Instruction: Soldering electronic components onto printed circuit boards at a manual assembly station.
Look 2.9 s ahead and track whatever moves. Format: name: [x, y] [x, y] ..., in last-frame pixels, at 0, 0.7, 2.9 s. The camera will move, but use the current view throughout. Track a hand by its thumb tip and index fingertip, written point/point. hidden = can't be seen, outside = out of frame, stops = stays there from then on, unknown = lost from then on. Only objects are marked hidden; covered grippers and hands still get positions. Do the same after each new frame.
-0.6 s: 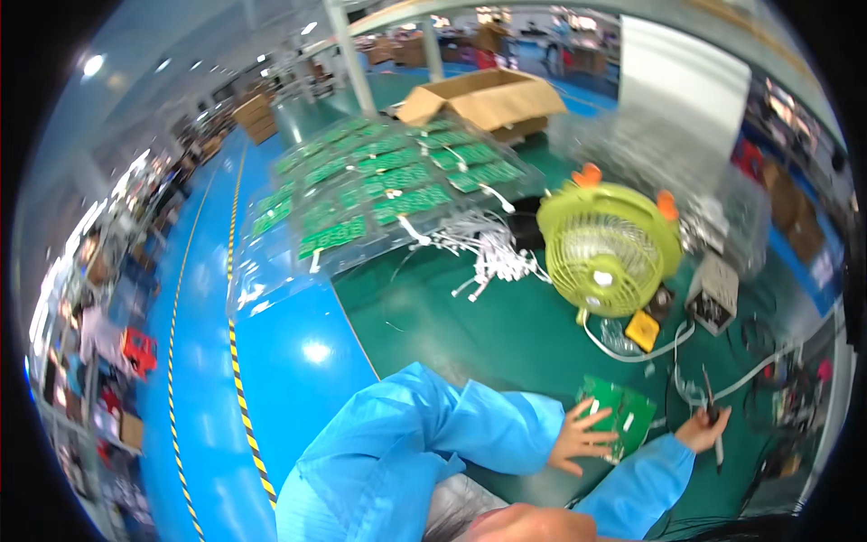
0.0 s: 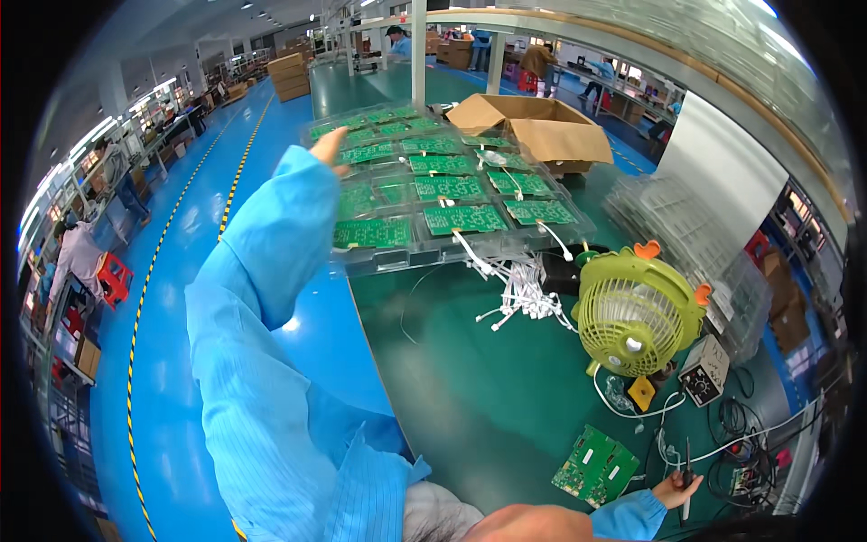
green printed circuit board: [305, 145] [292, 125] [549, 428]
left hand: [340, 169]/[347, 126] [266, 135]/[273, 128] [526, 416]/[535, 409]
right hand: [701, 480]/[693, 476] [705, 498]/[697, 495] [681, 477]/[672, 483]

